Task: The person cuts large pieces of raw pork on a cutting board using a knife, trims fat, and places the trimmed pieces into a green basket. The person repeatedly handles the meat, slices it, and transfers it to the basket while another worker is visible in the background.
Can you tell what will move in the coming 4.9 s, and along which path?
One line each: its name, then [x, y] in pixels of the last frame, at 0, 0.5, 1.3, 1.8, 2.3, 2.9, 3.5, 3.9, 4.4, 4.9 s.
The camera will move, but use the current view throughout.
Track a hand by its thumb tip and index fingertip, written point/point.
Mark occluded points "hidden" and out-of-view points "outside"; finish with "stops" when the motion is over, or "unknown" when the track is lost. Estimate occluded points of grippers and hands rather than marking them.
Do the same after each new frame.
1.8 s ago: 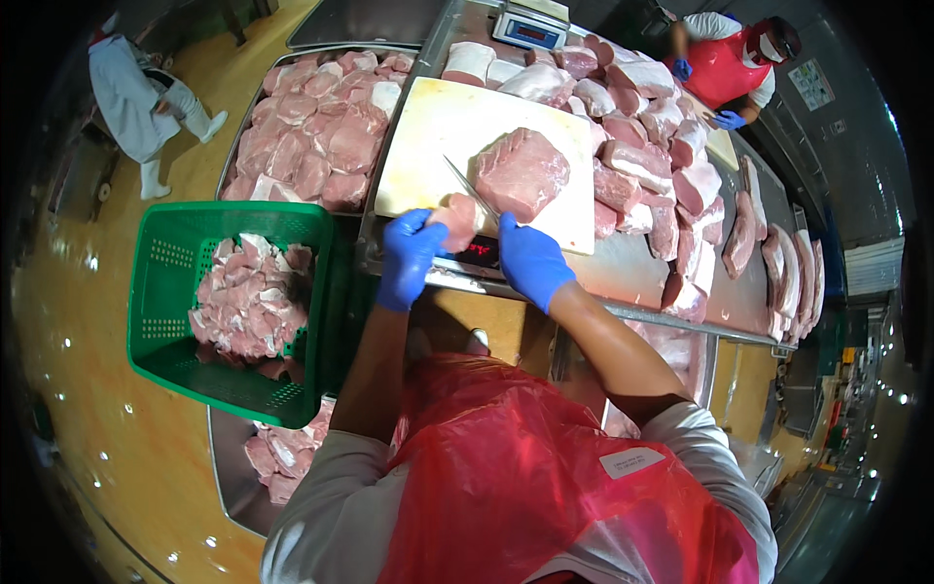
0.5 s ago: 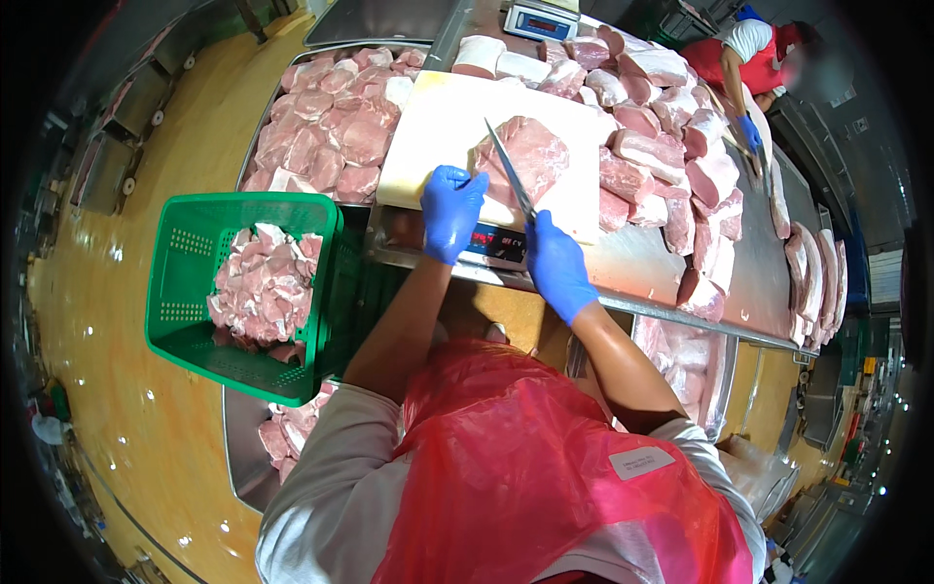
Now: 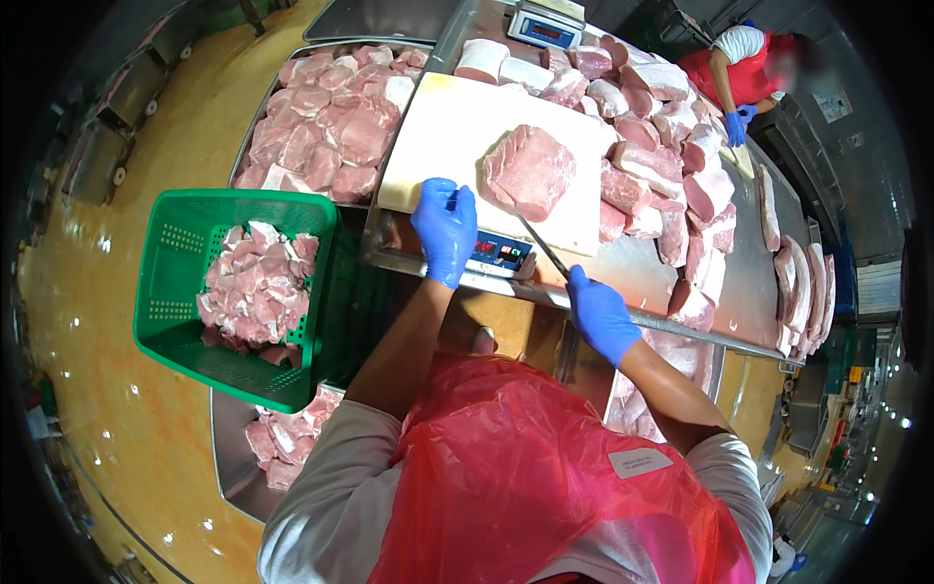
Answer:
black-handled knife: [549, 251] [493, 164] [491, 200] [564, 247] [637, 185] [640, 262] [504, 170] [554, 250] [470, 180] [530, 228]
rounded raw pork chunk: [527, 172] [527, 166] [532, 177] [532, 177] [532, 177] [512, 168] stops
long pork trimming: hidden hidden [478, 213] [350, 198] hidden hidden hidden hidden hidden hidden
left hand: [470, 193]/[457, 193] [489, 193]/[484, 192] [459, 208]/[457, 206] [319, 201]/[325, 195] [505, 168]/[477, 145] [477, 199]/[493, 182] [490, 206]/[491, 199] [471, 222]/[463, 211] [484, 204]/[476, 202] [459, 227]/[452, 224]
right hand: [570, 290]/[577, 284] [522, 225]/[524, 214] [535, 249]/[534, 230] [595, 287]/[599, 278] [622, 216]/[621, 219] [627, 284]/[629, 289] [517, 211]/[521, 207] [585, 277]/[590, 269] [517, 222]/[511, 206] [572, 259]/[569, 242]

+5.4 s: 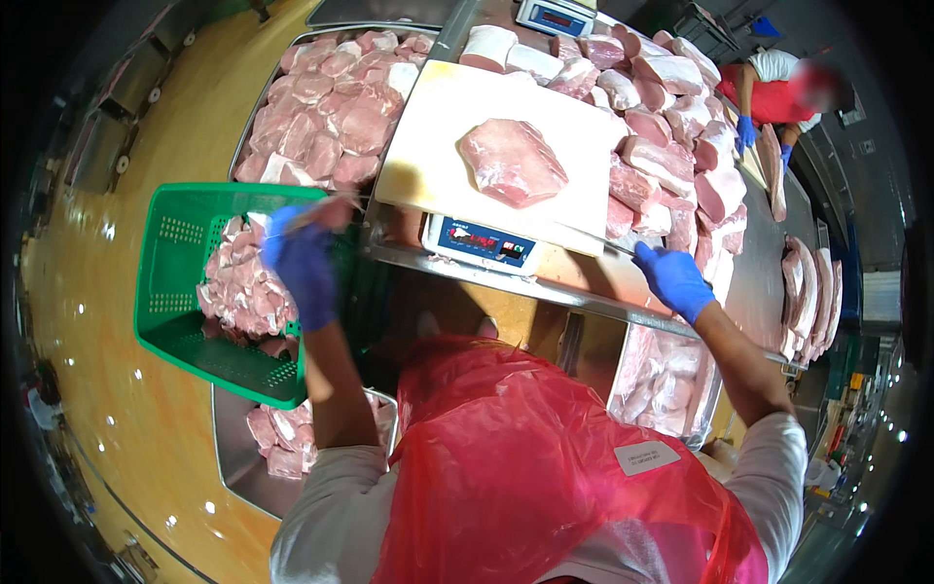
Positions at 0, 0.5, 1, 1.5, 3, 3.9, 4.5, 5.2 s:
black-handled knife: [610, 245] [633, 173] [602, 197] [570, 159] [683, 393] [677, 304] [593, 194] [563, 249]
rounded raw pork chunk: [512, 162] [512, 162] [514, 162] [504, 197] hidden hidden hidden hidden
oblong raw pork loin chunk: hidden hidden [630, 189] [630, 189] [624, 169] [499, 166] [505, 163] [509, 166]
left hand: [314, 222]/[307, 211] [352, 133]/[354, 114] [487, 127]/[478, 117] [504, 205]/[468, 179] [655, 199]/[671, 158] [464, 200]/[510, 182] [480, 211]/[489, 182] [473, 231]/[467, 225]
right hand: [639, 263]/[638, 255] [619, 202]/[611, 214] [590, 210]/[576, 206] [557, 180]/[547, 177] [666, 397]/[656, 391] [663, 318]/[652, 315] [587, 230]/[589, 231] [599, 277]/[602, 268]

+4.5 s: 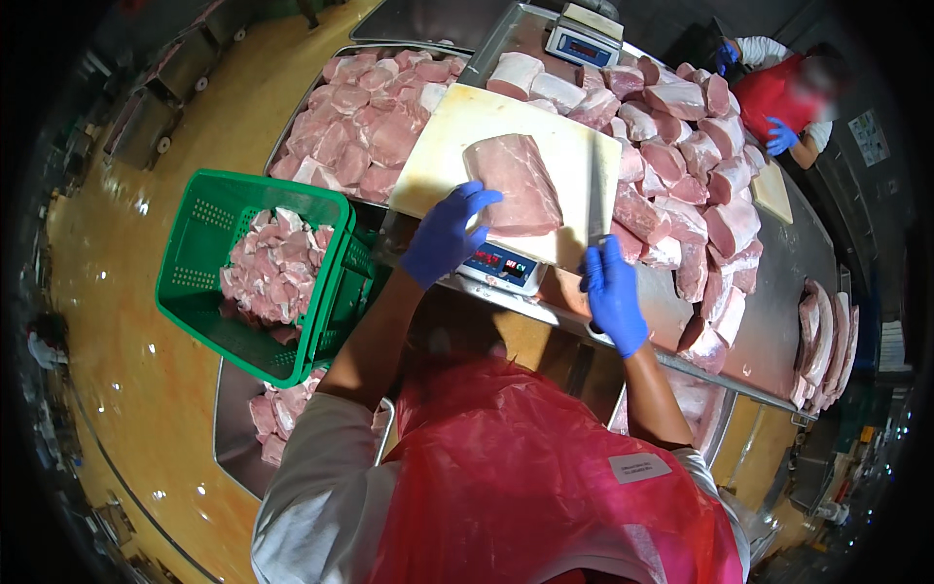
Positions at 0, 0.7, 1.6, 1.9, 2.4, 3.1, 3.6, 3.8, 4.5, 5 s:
black-handled knife: [595, 219] [566, 273] [630, 239] [578, 173] [580, 238] [544, 272] [538, 227] [535, 224] [558, 283] [494, 239]
small pork trimming: hidden [490, 236] [291, 249] hidden hidden hidden hidden hidden hidden hidden
thin pork trimming: hidden hidden hidden hidden hidden [497, 232] [491, 233] [480, 228] [428, 233] [441, 233]
left hand: [485, 227]/[494, 200] [478, 246]/[473, 240] [299, 250]/[292, 250] [507, 178]/[481, 154] [480, 209]/[465, 182] [478, 228]/[468, 232] [485, 232]/[479, 228] [474, 234]/[464, 223] [359, 244]/[356, 237] [445, 236]/[438, 215]
right hand: [586, 254]/[589, 255] [599, 303]/[602, 295] [634, 274]/[639, 278] [573, 190]/[564, 190] [570, 268]/[574, 271] [571, 305]/[573, 297] [542, 278]/[553, 271] [543, 277]/[550, 269] [585, 332]/[588, 319] [527, 294]/[528, 276]

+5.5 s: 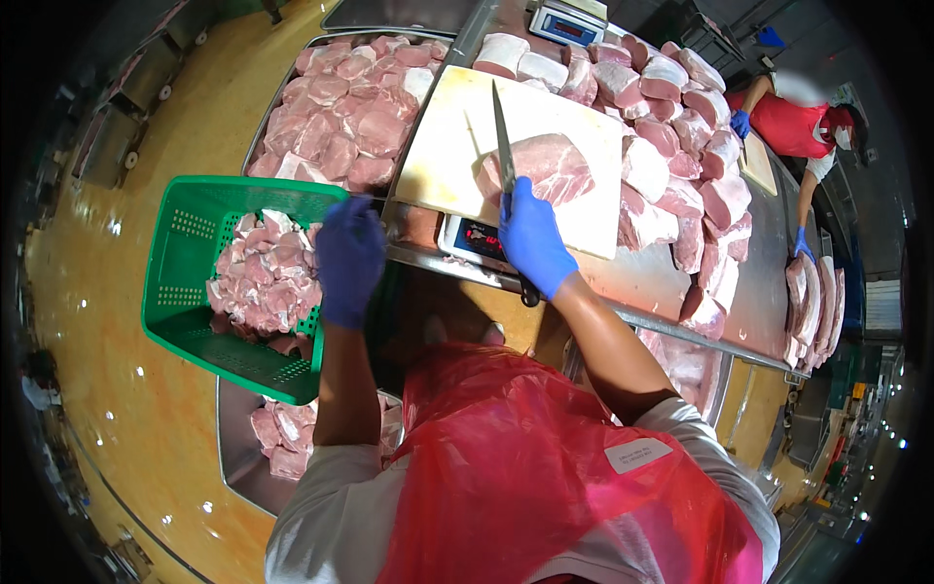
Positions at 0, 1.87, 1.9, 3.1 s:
black-handled knife: [506, 164] [575, 167] [566, 181] [600, 218]
oblong raw pork loin chunk: [540, 171] [525, 165] [518, 163] [525, 154]
left hand: [370, 213]/[364, 198] [488, 160]/[516, 137] [478, 149]/[507, 127] [379, 233]/[375, 231]
right hand: [506, 202]/[513, 194] [568, 194]/[570, 199] [564, 207]/[565, 212] [634, 255]/[637, 247]

